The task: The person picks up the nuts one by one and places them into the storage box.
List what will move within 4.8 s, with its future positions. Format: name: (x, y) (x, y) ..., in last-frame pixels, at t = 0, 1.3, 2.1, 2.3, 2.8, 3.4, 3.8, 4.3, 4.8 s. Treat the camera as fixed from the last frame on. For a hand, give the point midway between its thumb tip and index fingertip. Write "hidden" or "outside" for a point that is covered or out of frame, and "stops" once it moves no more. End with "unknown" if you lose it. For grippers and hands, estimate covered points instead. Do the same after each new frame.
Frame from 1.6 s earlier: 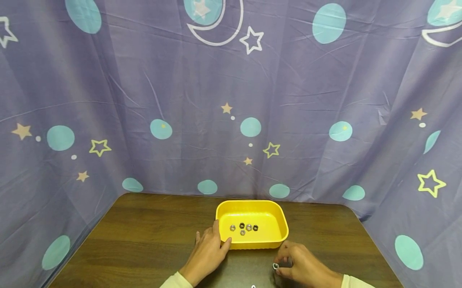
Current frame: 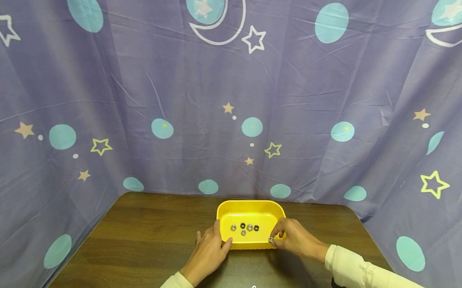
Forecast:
large silver nut: (271, 240) (261, 227) (256, 222) (254, 220) (251, 217) (246, 214) (243, 216) stops
right hand: (266, 241) (257, 228) (252, 223) (250, 220) (247, 219) (241, 216) (239, 218) stops

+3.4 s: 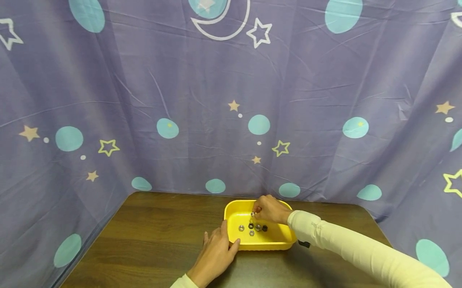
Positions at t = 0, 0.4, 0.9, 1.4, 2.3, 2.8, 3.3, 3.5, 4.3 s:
right hand: (248, 217) (246, 219) (243, 222) (245, 221) (249, 222) (257, 227) (266, 237) (271, 242) (279, 260)

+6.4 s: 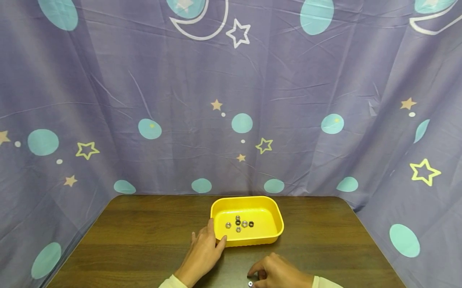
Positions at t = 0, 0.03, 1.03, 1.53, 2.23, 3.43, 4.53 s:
small silver nut: (250, 284) (250, 284) (250, 284) (250, 284) (265, 280) (278, 261) (272, 237)
right hand: (244, 282) (244, 282) (245, 287) (248, 286) (261, 284) (272, 264) (265, 239)

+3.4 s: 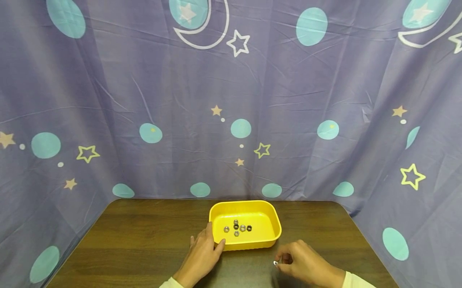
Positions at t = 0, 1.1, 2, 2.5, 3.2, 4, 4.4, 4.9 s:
small silver nut: (276, 263) (270, 240) (263, 230) (258, 225) (253, 221) (248, 217) stops
right hand: (270, 267) (264, 241) (257, 231) (254, 226) (249, 222) (245, 219) stops

